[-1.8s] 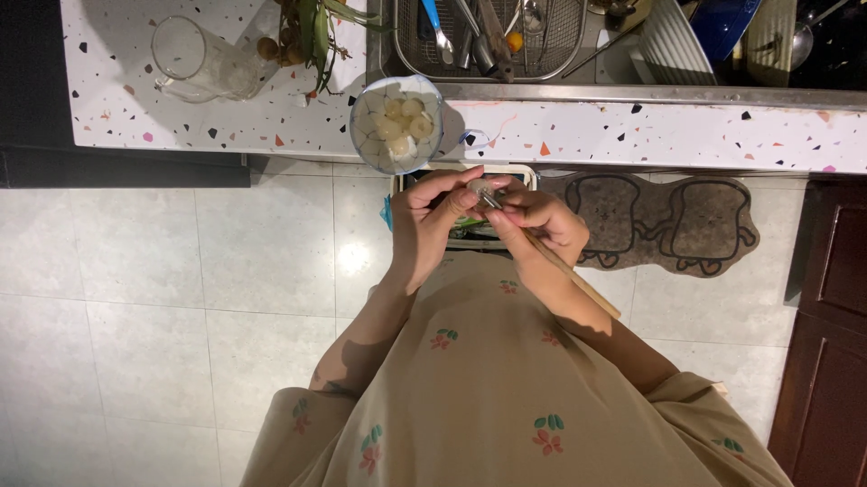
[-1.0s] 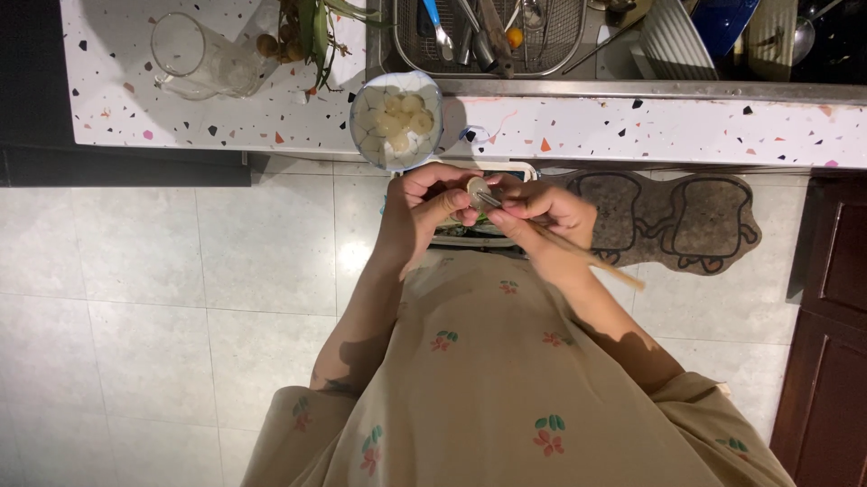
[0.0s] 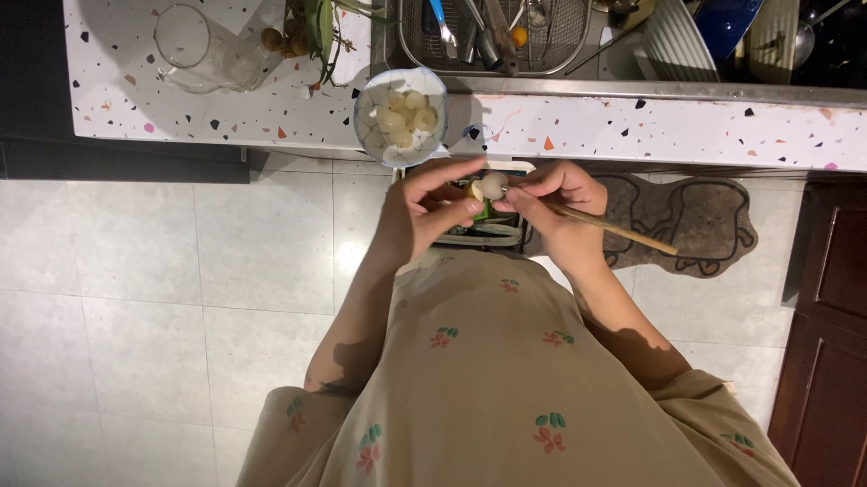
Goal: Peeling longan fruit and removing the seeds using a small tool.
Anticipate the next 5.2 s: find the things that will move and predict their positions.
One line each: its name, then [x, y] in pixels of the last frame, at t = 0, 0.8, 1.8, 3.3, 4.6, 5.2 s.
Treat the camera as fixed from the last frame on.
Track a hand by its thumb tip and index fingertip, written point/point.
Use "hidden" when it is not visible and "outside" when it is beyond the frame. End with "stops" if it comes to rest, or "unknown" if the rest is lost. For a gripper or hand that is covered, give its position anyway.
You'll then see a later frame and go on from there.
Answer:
wooden-handled metal pitting tool: [587, 219] [581, 214] [587, 204] [552, 209] [553, 205] [543, 214]
longan fruit: [492, 185] [483, 203] [476, 210] [483, 216] [487, 221] [478, 222]
left hand: [475, 206]/[482, 164] [499, 212]/[502, 183] [485, 222]/[495, 197] [490, 222]/[496, 196] [486, 228]/[497, 206] [481, 222]/[486, 208]
right hand: [517, 193]/[531, 196] [507, 200]/[518, 202] [517, 205]/[537, 207] [495, 213]/[494, 208] [497, 218]/[492, 208] [491, 230]/[489, 216]

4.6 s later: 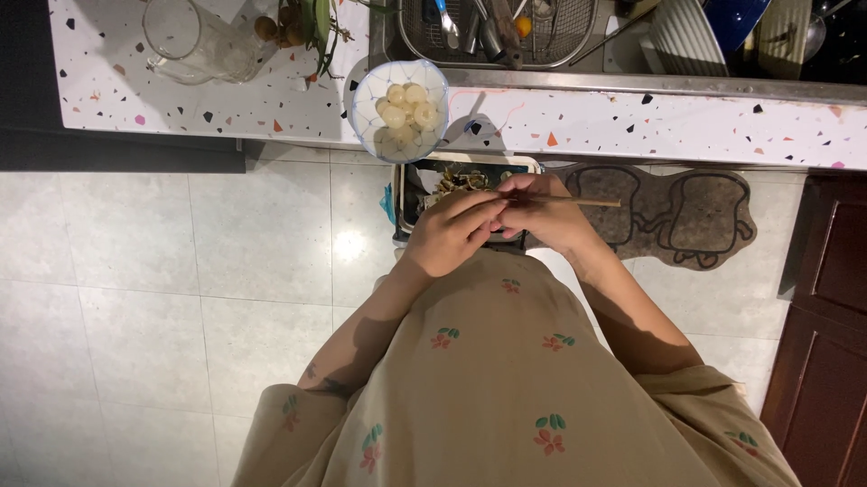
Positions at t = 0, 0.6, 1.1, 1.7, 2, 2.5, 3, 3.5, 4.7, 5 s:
wooden-handled metal pitting tool: [558, 200] [548, 210] [534, 219] [540, 223] [541, 224] [557, 211] [627, 243] [606, 301] [560, 258] [594, 257]
longan fruit: [490, 216] [481, 218] [451, 190] [406, 142] stops
longan fruit: hidden hidden hidden hidden hidden hidden [487, 198] [495, 224] [490, 204] [487, 203]
left hand: [490, 224]/[502, 202] [484, 218]/[490, 203] [447, 194]/[450, 178] [418, 152]/[403, 133] [474, 199]/[469, 196] [471, 201]/[481, 192] [469, 204]/[484, 171] [495, 243]/[492, 203] [490, 219]/[490, 187] [491, 219]/[493, 189]
right hand: [501, 213]/[496, 203] [494, 225]/[493, 211] [503, 219]/[499, 204] [512, 213]/[513, 196] [513, 216]/[515, 203] [530, 193]/[523, 182] [558, 210]/[579, 205] [549, 255]/[565, 258] [520, 234]/[541, 244] [525, 224]/[540, 231]

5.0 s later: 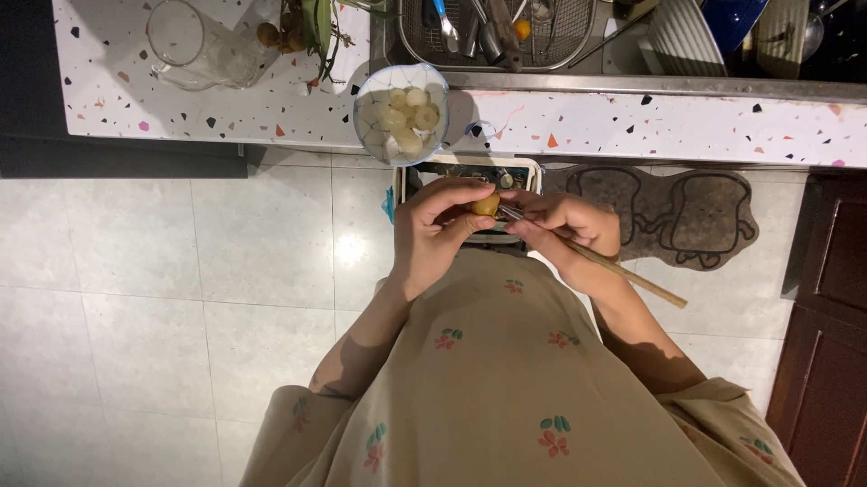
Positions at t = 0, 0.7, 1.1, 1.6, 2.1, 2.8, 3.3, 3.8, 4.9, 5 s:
wooden-handled metal pitting tool: [591, 256] [553, 246] [594, 235] [582, 234] [586, 223] [560, 246] [562, 236] [569, 242] [587, 234] [576, 234]
longan fruit: [485, 203] [484, 196] [488, 206] [484, 195] [470, 163] [494, 203] [500, 208] [492, 199] stops
left hand: [489, 219]/[490, 189] [484, 208]/[484, 179] [484, 217]/[489, 191] [486, 207]/[485, 178] [468, 176]/[468, 146] [487, 211]/[493, 190] [489, 219]/[493, 196] [479, 213]/[482, 185] [469, 214]/[481, 193] [468, 210]/[480, 189]
right hand: [523, 224]/[537, 231] [510, 224]/[530, 232] [531, 222]/[549, 225] [522, 214]/[537, 224] [533, 184]/[533, 191] [511, 203]/[512, 194] [518, 200]/[524, 195] [512, 210]/[512, 189] [527, 199]/[523, 189] [524, 203]/[519, 190]

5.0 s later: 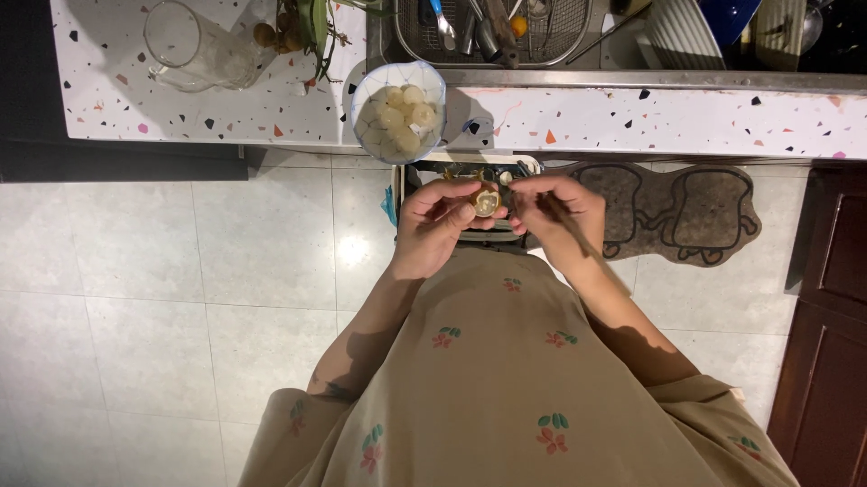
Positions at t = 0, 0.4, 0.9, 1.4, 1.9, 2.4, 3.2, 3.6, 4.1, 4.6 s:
wooden-handled metal pitting tool: [574, 230] [558, 239] [545, 247] [550, 250] [566, 240] [564, 242] [570, 257] [559, 245] [560, 251] [582, 238]
longan fruit: [485, 202] [494, 196] [499, 198] [500, 197] [486, 200] [487, 205] [493, 211] [490, 211] [492, 208] [486, 224]
left hand: [465, 209]/[477, 187] [479, 210]/[484, 186] [485, 210]/[484, 190] [484, 202]/[491, 183] [463, 199]/[482, 179] [486, 221]/[483, 187] [481, 217]/[495, 190] [476, 215]/[493, 184] [470, 208]/[490, 189] [480, 232]/[495, 208]
right hand: [521, 200]/[516, 187] [503, 210]/[505, 190] [515, 194]/[512, 185] [520, 194]/[522, 193] [521, 206]/[518, 182] [503, 214]/[503, 197] [517, 214]/[519, 211] [502, 222]/[504, 194] [512, 208]/[519, 203] [536, 194]/[537, 193]

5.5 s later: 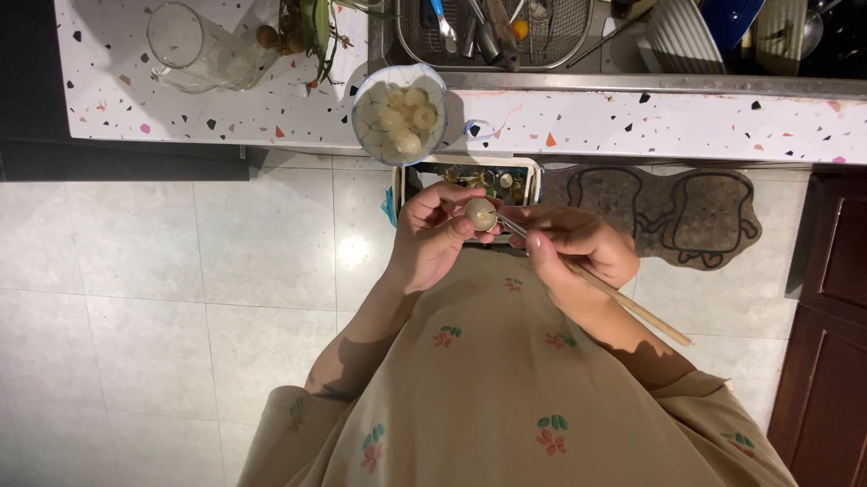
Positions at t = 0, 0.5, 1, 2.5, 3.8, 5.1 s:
wooden-handled metal pitting tool: [591, 279] [555, 284] [549, 276] [543, 254] [571, 260] [583, 249]
longan fruit: [480, 214] [480, 206] [477, 200] [487, 190] [483, 199] [493, 195]
left hand: [466, 221]/[477, 196] [471, 217]/[479, 190] [464, 194]/[472, 198] [487, 202]/[491, 169] [474, 198]/[498, 175] [490, 201]/[503, 173]
right hand: [531, 234]/[556, 245] [506, 224]/[533, 246] [489, 231]/[518, 239] [511, 213]/[531, 232] [510, 227]/[533, 231] [524, 214]/[539, 223]

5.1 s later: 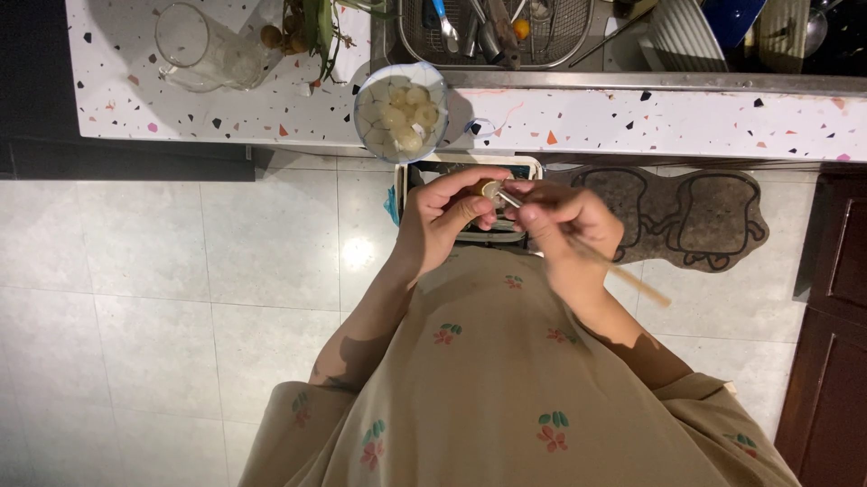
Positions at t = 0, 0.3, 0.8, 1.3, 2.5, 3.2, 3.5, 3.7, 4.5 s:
wooden-handled metal pitting tool: [583, 248] [540, 246] [582, 257] [553, 272] [569, 252] [576, 233] [568, 218] [560, 223] [560, 218]
longan fruit: [493, 195] [488, 191] [489, 201] [486, 196] [483, 198] [485, 197] [475, 195] [478, 203] [475, 205]
left hand: [490, 200]/[503, 173] [475, 195]/[497, 176] [475, 199]/[504, 186] [479, 196]/[502, 180] [477, 198]/[492, 181] [472, 194]/[479, 177] [485, 210]/[488, 177] [484, 209]/[492, 179] [481, 212]/[483, 187]
right hand: [523, 213]/[539, 222] [518, 217]/[541, 228] [534, 224]/[549, 230] [503, 226]/[532, 242] [506, 216]/[527, 222] [512, 211]/[527, 214] [508, 197]/[520, 200] [502, 204]/[512, 207] [500, 204]/[514, 209]

